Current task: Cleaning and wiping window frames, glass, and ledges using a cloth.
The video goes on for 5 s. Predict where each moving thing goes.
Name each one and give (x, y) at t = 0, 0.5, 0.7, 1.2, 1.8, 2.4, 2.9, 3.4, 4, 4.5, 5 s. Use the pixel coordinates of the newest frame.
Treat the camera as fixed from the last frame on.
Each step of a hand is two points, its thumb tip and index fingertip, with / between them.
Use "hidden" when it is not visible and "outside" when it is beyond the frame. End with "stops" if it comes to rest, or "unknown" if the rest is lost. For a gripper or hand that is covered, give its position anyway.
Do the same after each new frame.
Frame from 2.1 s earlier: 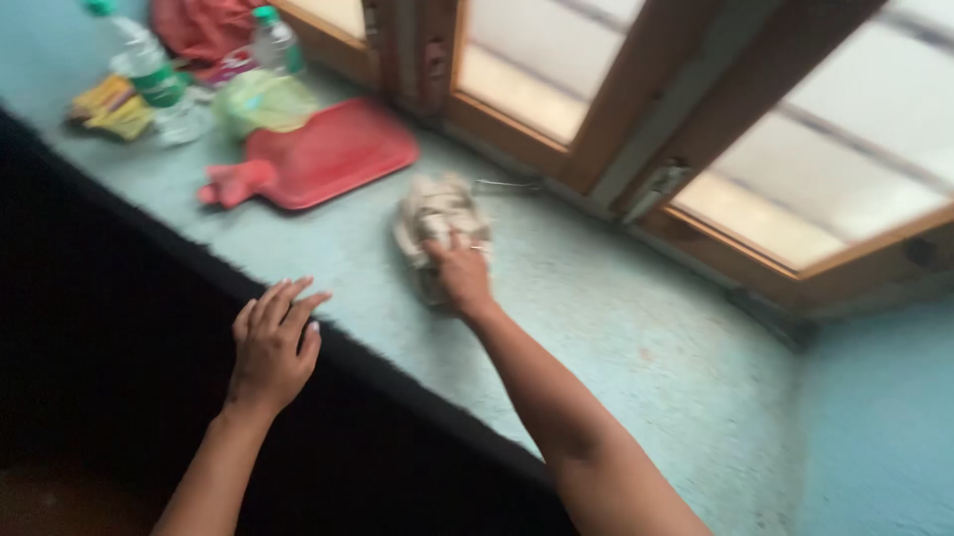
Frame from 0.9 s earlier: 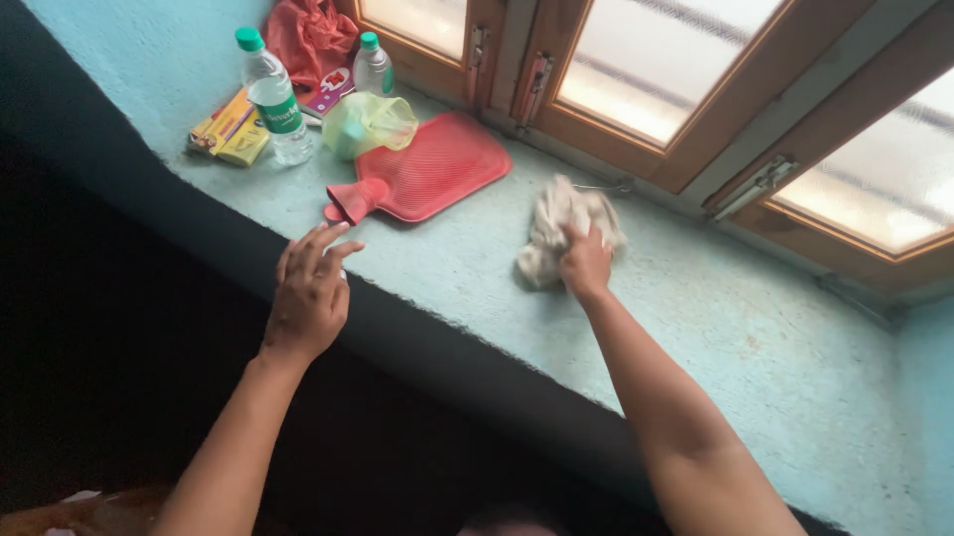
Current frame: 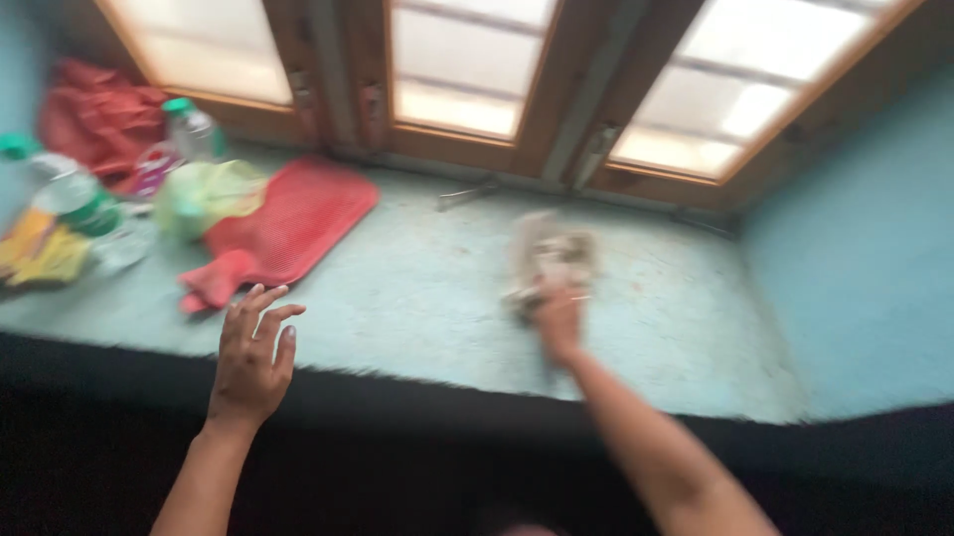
beige cloth: (549, 265) (682, 253) (663, 278) (409, 233) (457, 212) (708, 193) (801, 270) (673, 229) (487, 198) (372, 225) (308, 189)
red rubber hot water bottle: (292, 223) (292, 223) (292, 223) (292, 223) (301, 214) (513, 197) (725, 303) (694, 345) (647, 282) stops
light green plastic bag with contents: (209, 198) (209, 198) (209, 198) (209, 198) (209, 198) (209, 198) (209, 198) (209, 198) (209, 198) (236, 169) (161, 97)
left hand: (289, 330)/(297, 307) (490, 285)/(495, 262) (453, 286)/(454, 255) (242, 292)/(190, 243) (258, 272)/(214, 255) (517, 188)/(502, 175) (738, 326)/(704, 279) (665, 393)/(639, 359) (345, 261)/(360, 240) (193, 159)/(202, 162) (82, 63)/(75, 43)
right hand: (540, 308)/(541, 275) (694, 284)/(702, 260) (665, 318)/(649, 288) (460, 249)/(439, 215) (484, 233)/(487, 206) (730, 229)/(753, 199) (821, 313)/(849, 285) (711, 261)/(708, 226) (523, 220)/(513, 187) (333, 244)/(357, 187) (257, 204)/(259, 156)

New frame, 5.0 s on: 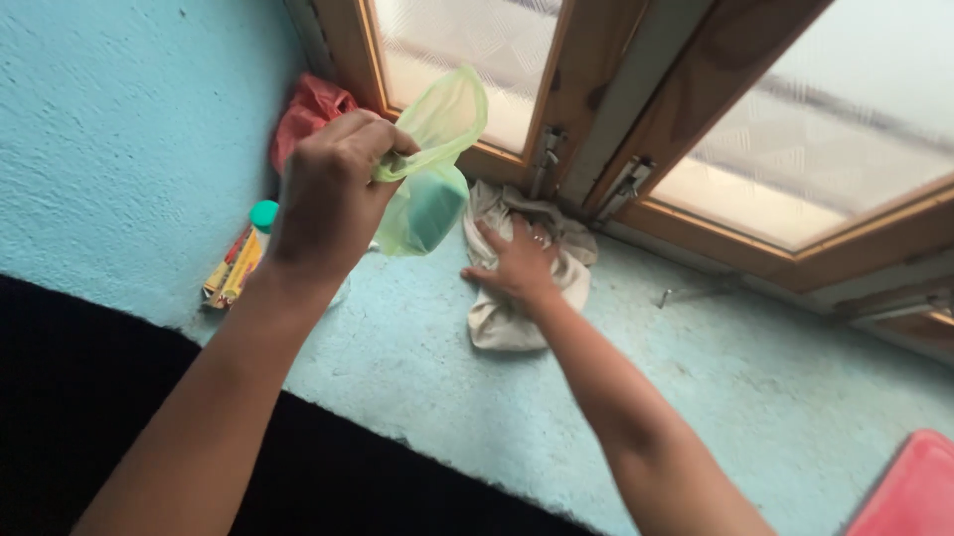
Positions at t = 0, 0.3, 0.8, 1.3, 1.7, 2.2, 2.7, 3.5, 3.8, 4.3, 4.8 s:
beige cloth: (522, 268) (435, 344) (521, 304) (588, 278) (383, 465) (551, 274) (470, 258) (518, 290) (589, 286) (607, 338) (607, 338)
light green plastic bag with contents: (428, 171) (419, 179) (394, 253) (390, 260) (397, 268) (321, 309) (185, 328) (302, 296) (323, 300) (323, 300) hidden
left hand: (401, 163)/(407, 144) (402, 165)/(394, 154) (388, 272)/(374, 260) (383, 287)/(368, 272) (393, 276)/(377, 263) (296, 314)/(273, 302) (154, 313)/(120, 305) (329, 304)/(222, 219) (475, 253)/(461, 209) (623, 181)/(619, 216) (642, 159)/(634, 191)
right hand: (465, 276)/(475, 220) (413, 370)/(389, 362) (500, 355)/(499, 295) (596, 314)/(600, 261) (448, 508)/(397, 500) (554, 324)/(540, 284) (505, 308)/(492, 263) (562, 323)/(552, 276) (652, 316)/(651, 272) (681, 284)/(682, 268) (665, 246)/(666, 235)

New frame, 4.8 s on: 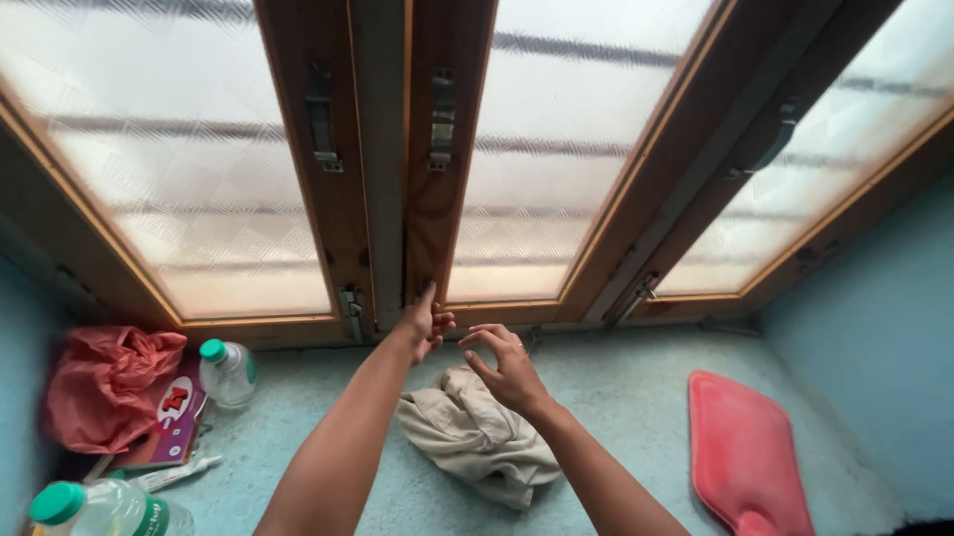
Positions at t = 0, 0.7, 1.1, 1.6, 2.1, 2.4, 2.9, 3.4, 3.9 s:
beige cloth: (477, 436) (507, 326) (496, 331) (522, 328) (491, 358) (492, 322) (581, 269) (530, 307) (527, 283)
left hand: (432, 283)/(440, 307) (428, 294)/(432, 317) (422, 325)/(412, 308) (428, 325)/(421, 311) (430, 329)/(417, 309) (429, 331)/(417, 306) (426, 348)/(412, 312) (436, 355)/(431, 324) (456, 310)/(466, 291)
right hand: (467, 356)/(465, 346) (517, 348)/(512, 327) (492, 345)/(475, 332) (525, 337)/(526, 308) (494, 368)/(485, 355) (502, 334)/(490, 307) (593, 297)/(603, 258) (562, 312)/(546, 295) (577, 296)/(554, 288)

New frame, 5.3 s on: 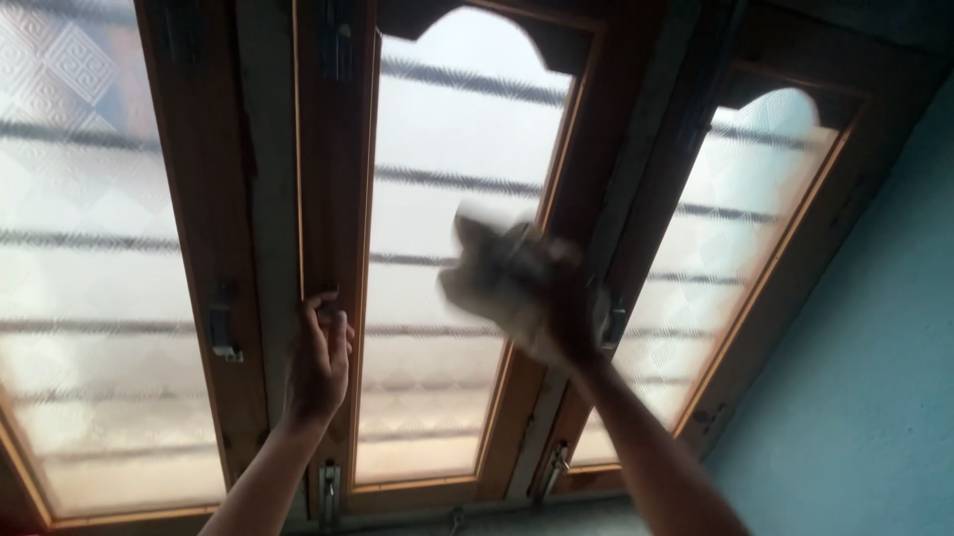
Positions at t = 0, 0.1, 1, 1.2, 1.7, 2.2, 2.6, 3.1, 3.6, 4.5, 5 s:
beige cloth: (514, 283) (533, 170) (508, 65) (424, 135) outside (587, 1) (481, 102) (443, 206) (467, 224) outside outside
left hand: (344, 317)/(335, 297) (343, 317)/(334, 294) (347, 303)/(347, 291) (344, 305)/(347, 295) (342, 302)/(344, 284) (345, 302)/(351, 289) (345, 313)/(347, 300) (348, 319)/(352, 307) (333, 324)/(341, 310) (334, 514)/outside (347, 505)/outside
right hand: (496, 302)/(496, 274) (499, 253)/(509, 218) (561, 150)/(594, 82) (547, 112)/(588, 31) outside (564, 13)/outside (502, 128)/(491, 90) (444, 211)/(423, 185) (429, 309)/(406, 290) (423, 525)/(424, 514) (365, 520)/(376, 511)

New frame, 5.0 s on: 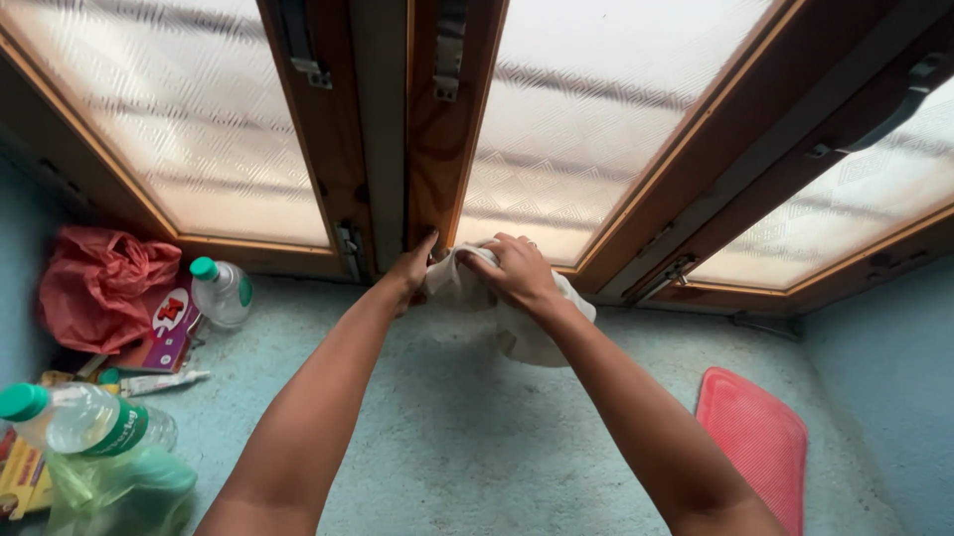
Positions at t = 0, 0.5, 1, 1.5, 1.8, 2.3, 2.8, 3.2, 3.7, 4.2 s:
beige cloth: (507, 302) (502, 299) (511, 223) (495, 223) (486, 220) (499, 219) (503, 254) (573, 385) outside outside
wooden window shutter with frosted glass: (589, 104) (589, 104) (589, 104) (589, 104) (589, 104) outside outside (683, 115) (863, 255) (934, 242)
left hand: (437, 235)/(440, 267) (439, 237)/(440, 259) (431, 161)/(400, 121) (457, 99)/(439, 64) (459, 54)/(445, 21) (448, 40)/(447, 36) (478, 133)/(487, 93) (499, 269)/(460, 200) (451, 301)/(445, 288) (426, 266)/(422, 253)
right hand: (463, 256)/(471, 250) (461, 266)/(469, 255) (474, 194)/(500, 130) (451, 161)/(489, 56) (443, 165)/(479, 40) (451, 179)/(473, 53) (461, 212)/(485, 94) (567, 346)/(591, 261) outside outside

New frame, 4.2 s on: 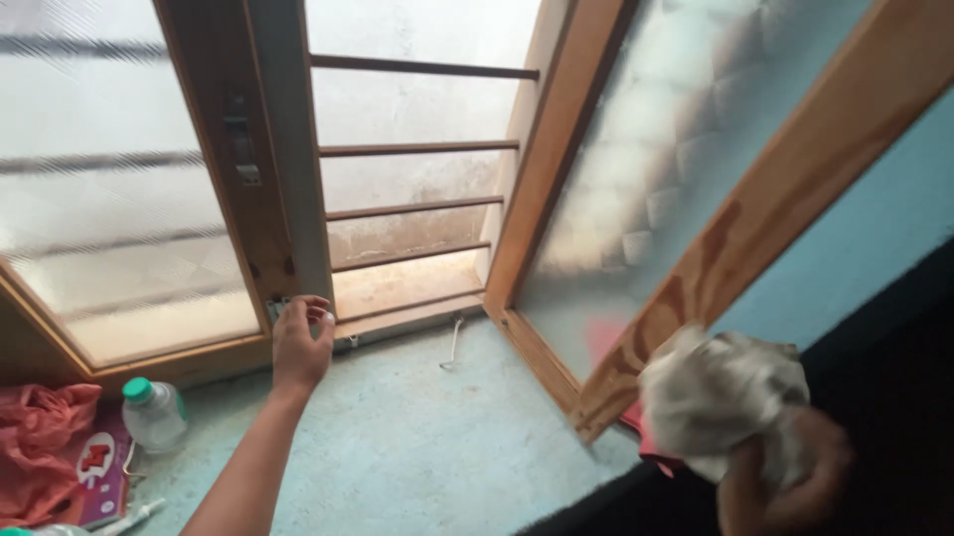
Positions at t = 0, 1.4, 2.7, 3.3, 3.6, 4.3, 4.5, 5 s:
beige cloth: (721, 402) (413, 197) (351, 164) (349, 155) (368, 157) (345, 160) (359, 160) (443, 150)
left hand: (328, 317)/(322, 309) (301, 239)/(298, 230) (307, 169)/(303, 140) (291, 150)/(294, 111) (283, 148)/(291, 115) (296, 157)/(301, 134) (289, 157)/(297, 128) (285, 155)/(297, 125)
right hand: (740, 451)/(776, 432) (419, 206)/(407, 185) (309, 157)/(314, 118) (325, 150)/(305, 110) (379, 169)/(357, 144) (331, 160)/(317, 126) (359, 159)/(338, 133) (440, 156)/(447, 111)

